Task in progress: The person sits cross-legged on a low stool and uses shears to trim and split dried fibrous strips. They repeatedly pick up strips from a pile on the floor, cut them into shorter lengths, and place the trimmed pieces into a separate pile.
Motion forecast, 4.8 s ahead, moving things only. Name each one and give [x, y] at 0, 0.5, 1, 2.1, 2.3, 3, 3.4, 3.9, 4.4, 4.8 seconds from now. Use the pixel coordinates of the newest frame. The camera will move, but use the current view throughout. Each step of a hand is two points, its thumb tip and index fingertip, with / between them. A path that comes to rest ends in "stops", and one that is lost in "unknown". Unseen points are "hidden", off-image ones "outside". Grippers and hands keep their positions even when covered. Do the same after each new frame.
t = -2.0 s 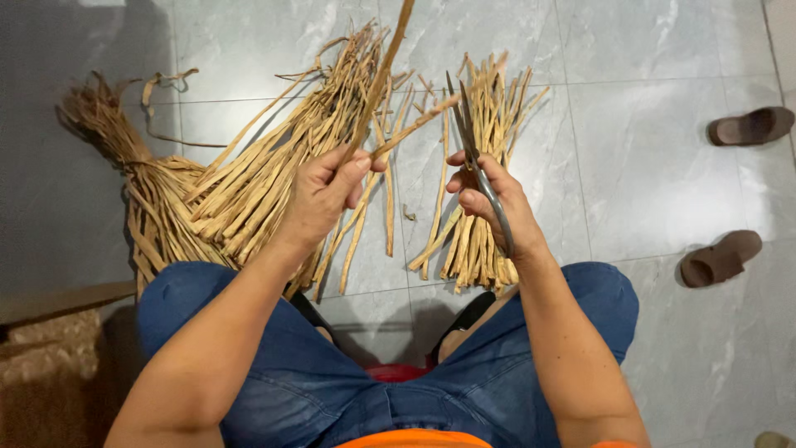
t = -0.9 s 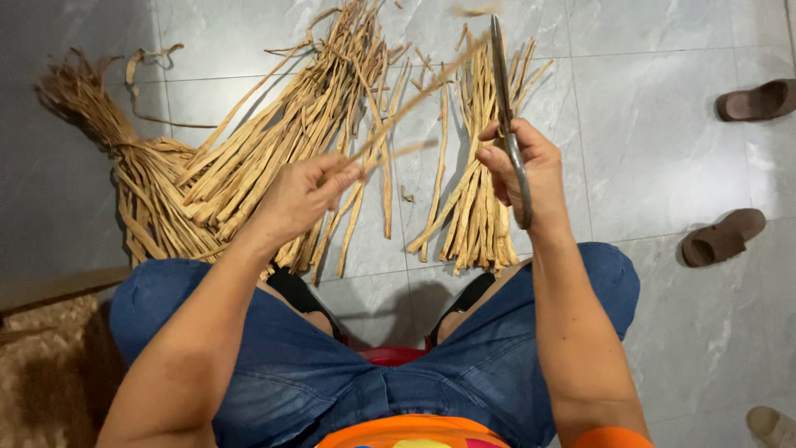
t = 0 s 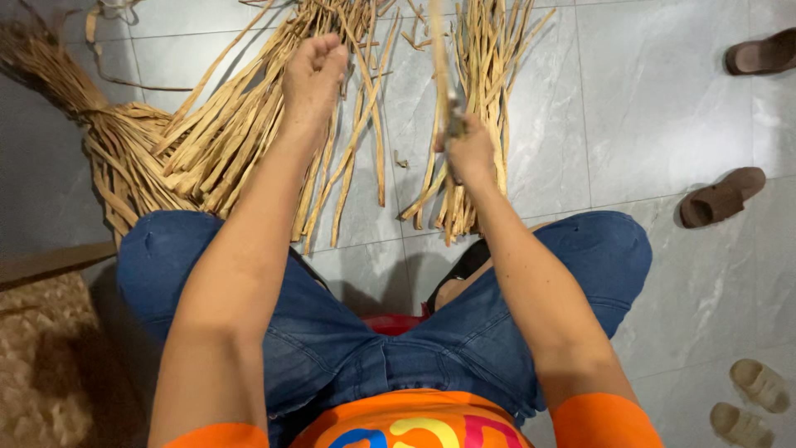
metal shears: [454, 118] [509, 69] [506, 77] [487, 87] [482, 86] [469, 93] [490, 85] [491, 90] [540, 88] [508, 103]
small bunch of dried strips: hidden [376, 98] [369, 112] [342, 119] [331, 121] [296, 67] [290, 48] [235, 72] [261, 100] [218, 102]
left hand: [346, 51]/[339, 41] [372, 141]/[374, 128] [387, 172]/[378, 165] [342, 183]/[335, 179] [343, 162]/[343, 156] [278, 54]/[287, 34] [273, 38]/[275, 8] [265, 82]/[245, 58] [307, 116]/[305, 104] [252, 101]/[235, 89]
right hand: [451, 140]/[451, 121] [489, 113]/[506, 91] [483, 123]/[499, 89] [467, 133]/[482, 104] [463, 130]/[477, 98] [446, 133]/[458, 112] [447, 119]/[467, 96] [453, 123]/[468, 107] [477, 118]/[506, 93] [472, 130]/[481, 98]

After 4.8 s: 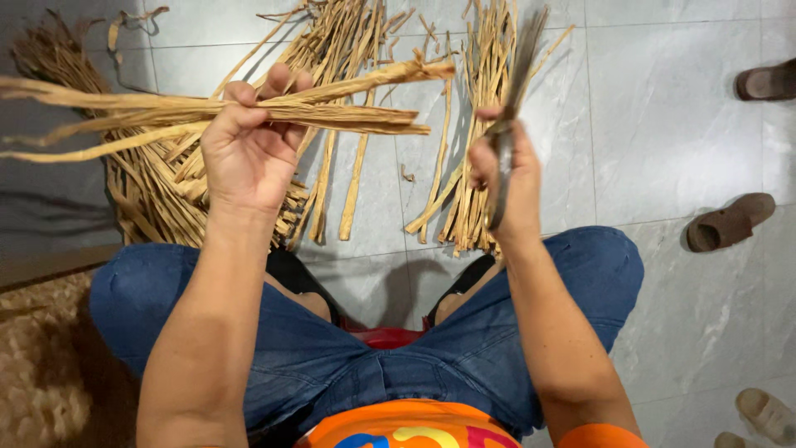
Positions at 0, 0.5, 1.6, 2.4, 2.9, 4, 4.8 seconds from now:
metal shears: [507, 118] [452, 130] [444, 130] [441, 131] [501, 110] [405, 184] [473, 124]
small bunch of dried strips: [230, 112] [225, 122] [219, 122] [216, 120] [237, 115] [240, 97] [311, 143]
left hand: [262, 112]/[247, 101] [271, 124]/[255, 114] [279, 124]/[261, 113] [280, 122]/[265, 110] [309, 125]/[298, 108] [247, 47]/[287, 65] [345, 136]/[356, 145]
right hand: [472, 144]/[481, 113] [431, 159]/[432, 135] [418, 161]/[429, 140] [420, 157]/[425, 157] [457, 107]/[468, 101] [384, 210]/[390, 184] [449, 150]/[455, 140]

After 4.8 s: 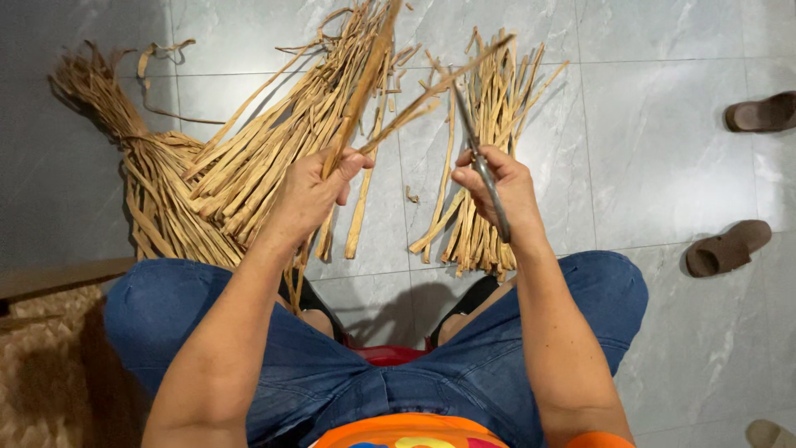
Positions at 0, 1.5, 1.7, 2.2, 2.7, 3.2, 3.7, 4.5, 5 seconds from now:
metal shears: [475, 149] [499, 138] [482, 152] [460, 155] [462, 151] [407, 185] [511, 151] [551, 111] [529, 111]
small bunch of dried strips: [330, 164] [330, 171] [329, 171] [338, 185] [321, 139] [380, 159] [486, 157] hidden hidden
small bunch of dried strips: hidden hidden hidden hidden hidden hidden [349, 163] [363, 136] [365, 121]
left hand: [360, 158]/[370, 167] [366, 158]/[353, 144] [365, 156]/[352, 136] [385, 185]/[380, 155] [342, 126]/[345, 124] [333, 92]/[338, 87] [307, 123]/[311, 127] [360, 217]/[341, 201] [371, 172]/[368, 163]
right hand: [454, 172]/[459, 163] [473, 164]/[482, 153] [461, 185]/[469, 165] [441, 184]/[451, 171] [423, 182]/[442, 153] [392, 211]/[401, 193] [490, 163]/[514, 161] [519, 138]/[532, 129] [502, 139]/[516, 127]

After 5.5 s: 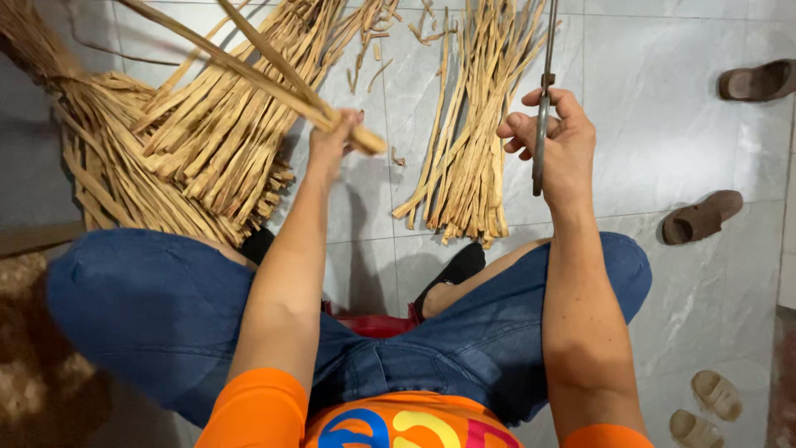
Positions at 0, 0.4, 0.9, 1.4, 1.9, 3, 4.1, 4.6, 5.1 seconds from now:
metal shears: [546, 83] [504, 94] [412, 140] [361, 229] [434, 150] [509, 110] [500, 115] [487, 123] [469, 122]
small bunch of dried strips: [267, 72] [300, 49] [341, 51] [265, 68] [238, 78] [297, 111] [293, 117] [274, 105] [306, 133]
left hand: [350, 118]/[355, 119] [354, 60]/[369, 55] [406, 116]/[404, 121] outside outside [339, 112]/[343, 94] [338, 125]/[343, 104] [316, 100]/[318, 84] [347, 138]/[352, 120]
right hand: [511, 115]/[527, 103] [471, 127]/[488, 109] [389, 184]/[422, 135] [353, 262]/[364, 226] [411, 185]/[420, 159] [475, 141]/[488, 117] [473, 148]/[484, 127] [469, 162]/[470, 140] [449, 158]/[456, 142]

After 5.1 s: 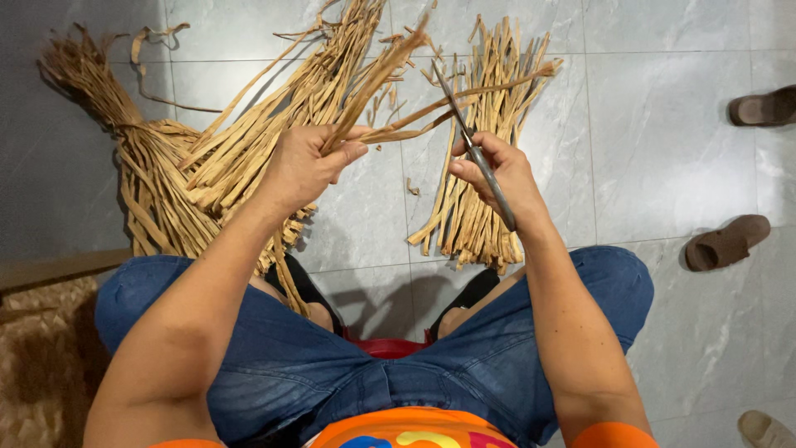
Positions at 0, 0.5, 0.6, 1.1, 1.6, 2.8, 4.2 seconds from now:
metal shears: [466, 134] [456, 136] [455, 136] [461, 130] [431, 146] [466, 146] [569, 93]
small bunch of dried strips: [327, 147] [329, 149] [335, 156] [333, 156] [341, 169] [456, 138] hidden
left hand: [362, 150]/[366, 136] [363, 152]/[365, 142] [367, 159]/[369, 152] [368, 158]/[371, 150] [380, 163]/[377, 158] [318, 59]/[316, 54] [309, 195]/[287, 180]
right hand: [450, 166]/[457, 154] [441, 172]/[446, 151] [439, 171]/[445, 150] [442, 164]/[450, 150] [417, 184]/[434, 157] [445, 159]/[467, 143] [540, 117]/[552, 111]

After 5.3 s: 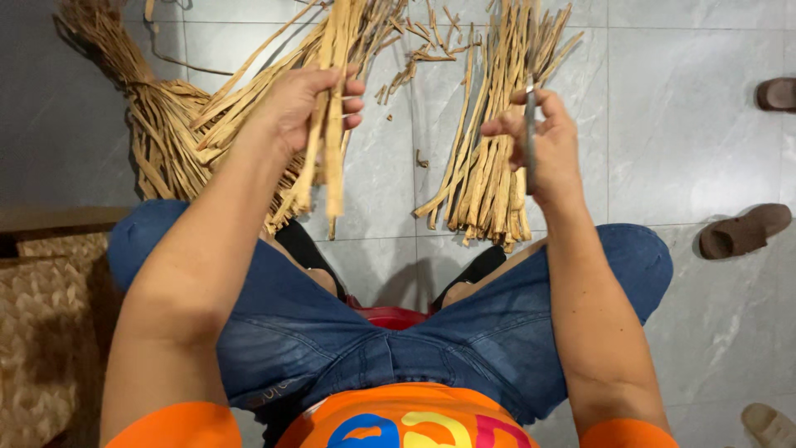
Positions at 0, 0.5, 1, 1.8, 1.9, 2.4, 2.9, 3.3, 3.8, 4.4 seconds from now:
metal shears: [530, 85] [461, 124] [474, 131] [459, 118] [436, 126] [403, 216] [485, 123] [544, 71] [533, 75] [508, 82]
small bunch of dried strips: [333, 68] [350, 60] [356, 66] [372, 65] [368, 62] [324, 91] [286, 99] [297, 112] [300, 125] [334, 136]
left hand: [339, 71]/[353, 78] [347, 42]/[346, 20] [373, 67]/[366, 46] [419, 120]/[423, 113] [416, 121]/[420, 115] [295, 4]/[317, 6] [313, 42]/[331, 42] [340, 92]/[351, 88] [340, 118]/[349, 128] [361, 129]/[352, 117]
right hand: [506, 109]/[515, 100] [450, 135]/[442, 136] [471, 131]/[445, 135] [431, 136]/[444, 126] [420, 157]/[434, 134] [388, 234]/[395, 224] [459, 153]/[472, 117] [516, 104]/[526, 66] [510, 99]/[515, 86] [487, 120]/[493, 92]

